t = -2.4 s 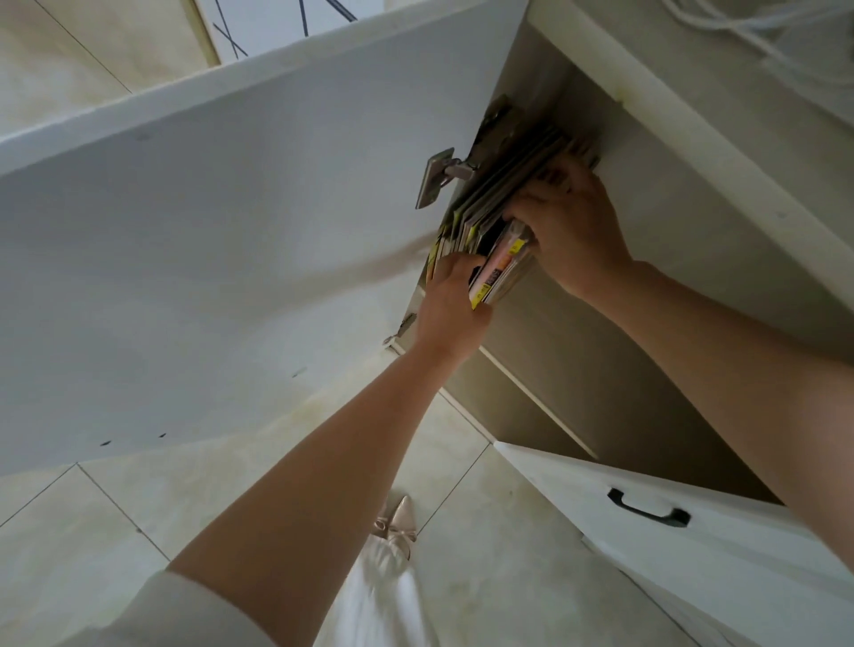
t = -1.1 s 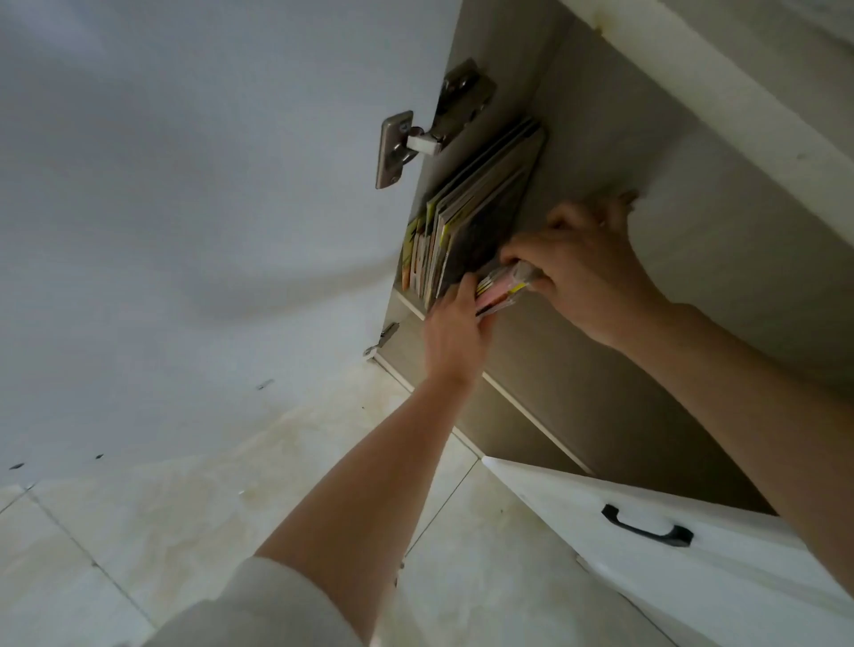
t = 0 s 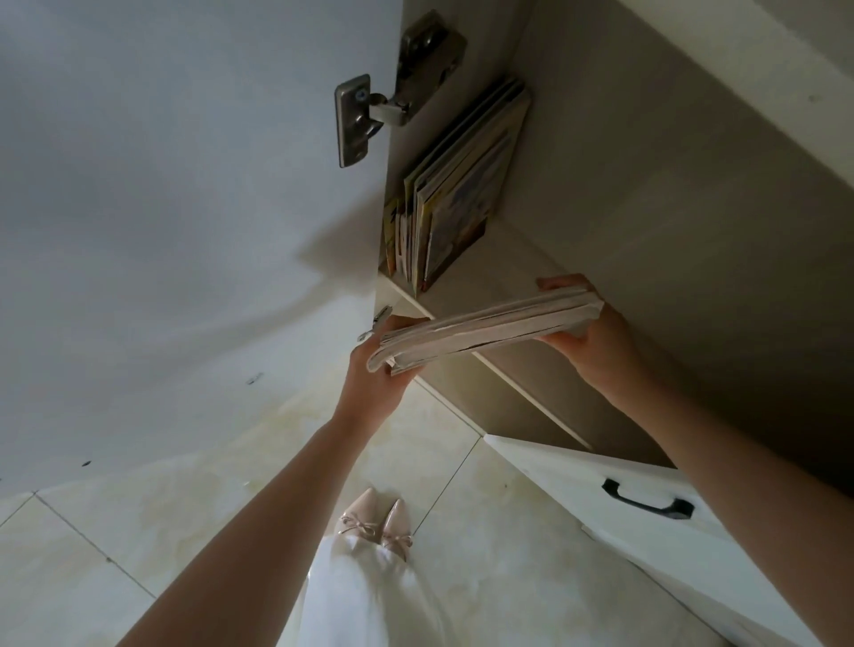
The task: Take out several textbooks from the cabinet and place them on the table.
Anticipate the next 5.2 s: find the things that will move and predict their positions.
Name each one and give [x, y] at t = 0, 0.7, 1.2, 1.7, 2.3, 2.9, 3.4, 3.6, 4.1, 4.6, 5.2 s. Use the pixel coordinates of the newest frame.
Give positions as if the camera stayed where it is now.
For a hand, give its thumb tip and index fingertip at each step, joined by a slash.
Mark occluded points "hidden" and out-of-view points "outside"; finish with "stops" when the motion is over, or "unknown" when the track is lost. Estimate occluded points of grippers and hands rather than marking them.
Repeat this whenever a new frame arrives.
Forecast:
stack of textbooks with orange cover: [483, 331] [429, 538] outside hidden hidden hidden hidden hidden hidden hidden hidden
left hand: [431, 357]/[425, 328] [310, 630]/[279, 548] unknown
right hand: [527, 333]/[540, 289] [528, 559]/[537, 472] unknown

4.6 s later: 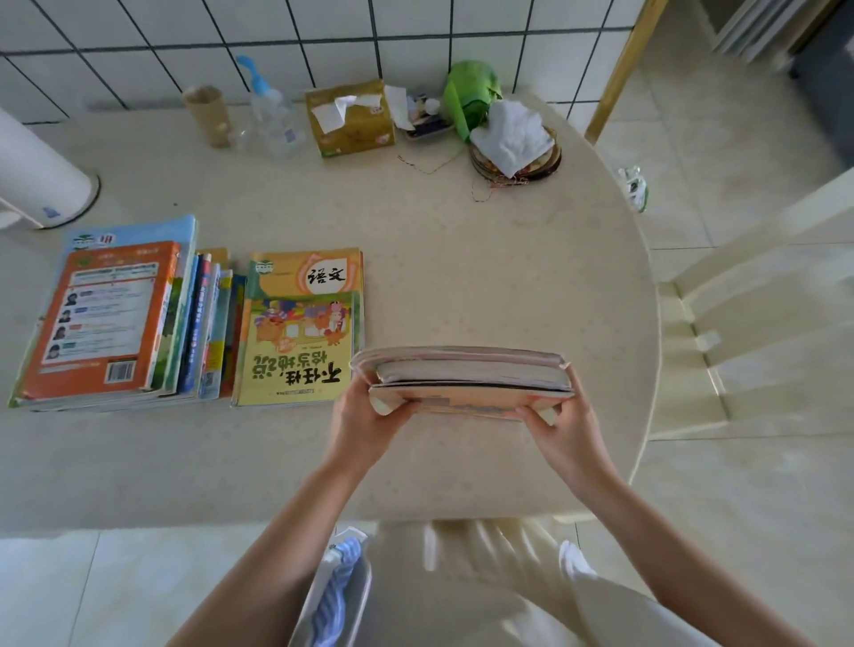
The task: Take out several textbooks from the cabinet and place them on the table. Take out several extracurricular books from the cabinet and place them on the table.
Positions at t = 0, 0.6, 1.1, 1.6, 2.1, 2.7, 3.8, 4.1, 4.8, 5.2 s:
stack of textbooks with orange cover: [464, 380] [467, 388] [424, 348] [322, 326] [304, 319] [301, 318] [287, 322] [287, 322] [287, 322] hidden
left hand: [417, 404]/[393, 386] [407, 413]/[393, 402] [374, 397]/[367, 382] [251, 336]/[260, 346] [240, 335]/[243, 327] [284, 339]/[228, 297] [282, 404]/[262, 364] [308, 439]/[314, 405] outside outside
right hand: [521, 409]/[528, 378] [521, 416]/[528, 398] [483, 374]/[480, 344] [361, 319]/[373, 326] [342, 309]/[345, 318] [335, 327]/[359, 310] [346, 401]/[343, 354] [359, 448]/[368, 402] outside outside

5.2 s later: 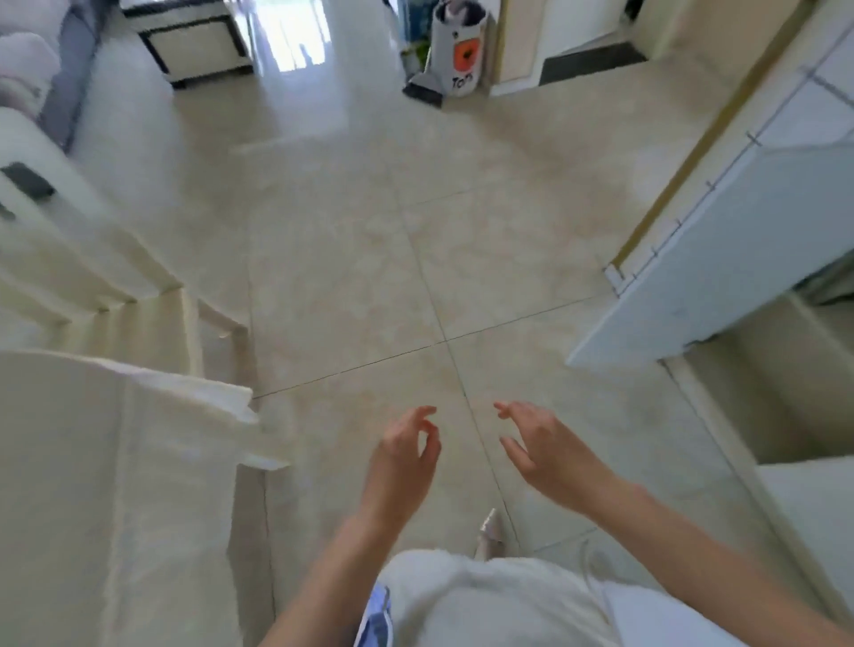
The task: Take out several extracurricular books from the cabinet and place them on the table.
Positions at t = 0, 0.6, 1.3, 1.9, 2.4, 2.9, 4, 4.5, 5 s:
left hand: [435, 434]/[437, 414] [713, 361]/[724, 349] outside outside outside outside outside outside/[851, 301] [844, 318]/[830, 302]
right hand: [504, 435]/[495, 403] [797, 404]/[801, 381] outside outside outside outside outside outside outside

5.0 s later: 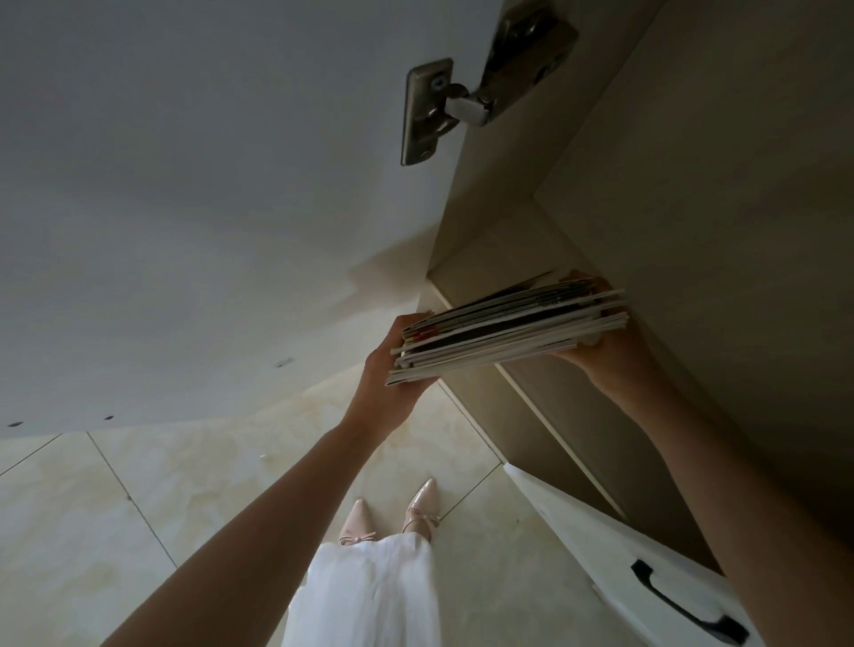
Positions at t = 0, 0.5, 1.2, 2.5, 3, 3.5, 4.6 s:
stack of picture books with blue cartoon cover: [507, 331] [490, 387] hidden hidden hidden hidden hidden
left hand: [446, 359]/[429, 322] [445, 417]/[436, 368] outside unknown
right hand: [530, 337]/[552, 296] [548, 414]/[559, 350] outside unknown

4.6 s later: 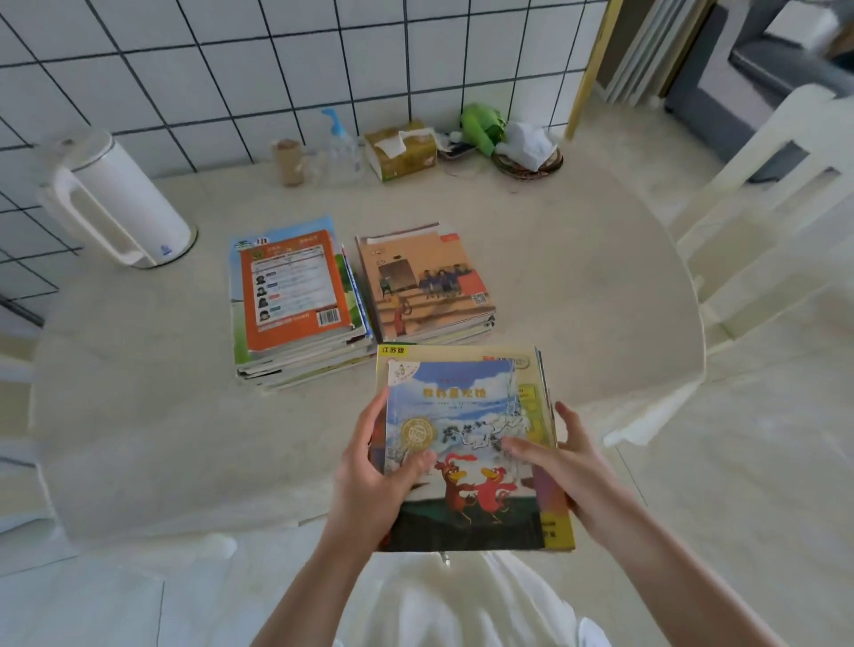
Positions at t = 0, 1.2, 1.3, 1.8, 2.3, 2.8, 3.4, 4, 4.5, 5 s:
stack of picture books with blue cartoon cover: [467, 450] [471, 347] [472, 357] [469, 359] [467, 265] [430, 263] [430, 267] [429, 260] [422, 264] [422, 264]
left hand: [433, 455]/[394, 396] [447, 364]/[418, 345] [446, 374]/[416, 349] [439, 378]/[418, 360] [437, 289]/[409, 276] [397, 262]/[382, 271] [393, 277]/[372, 271] [405, 277]/[368, 261] [444, 287]/[432, 263] [542, 422]/[549, 418]
right hand: [499, 451]/[548, 398] [498, 354]/[502, 320] [506, 366]/[501, 324] [515, 360]/[501, 345] [505, 273]/[492, 253] [456, 247]/[456, 254] [454, 259]/[454, 257] [464, 246]/[470, 241] [506, 307]/[505, 286] [622, 484]/[634, 460]

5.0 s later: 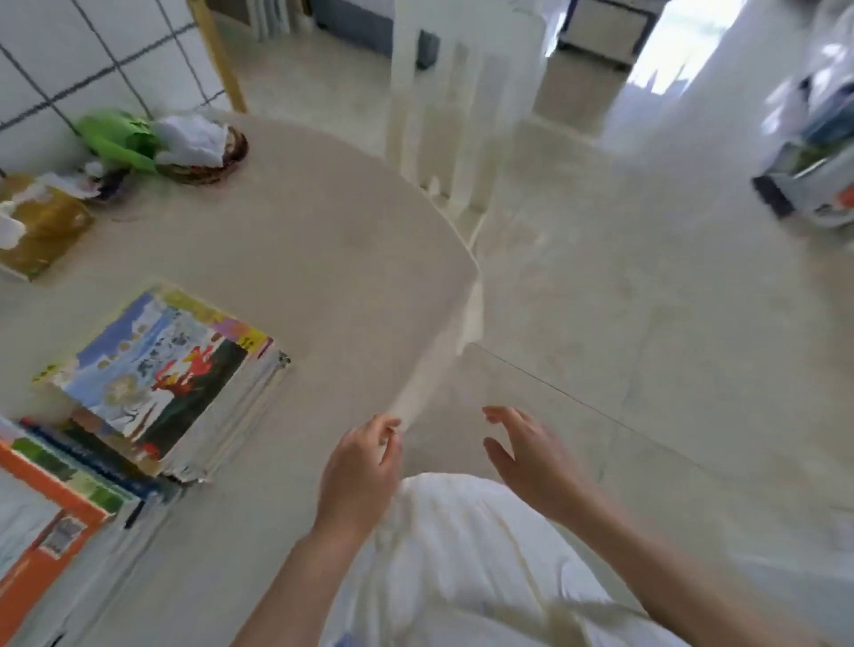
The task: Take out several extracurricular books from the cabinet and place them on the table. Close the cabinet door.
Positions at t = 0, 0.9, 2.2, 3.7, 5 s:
left hand: [398, 433]/[401, 421] outside outside outside outside
right hand: [487, 433]/[484, 402] outside outside outside unknown

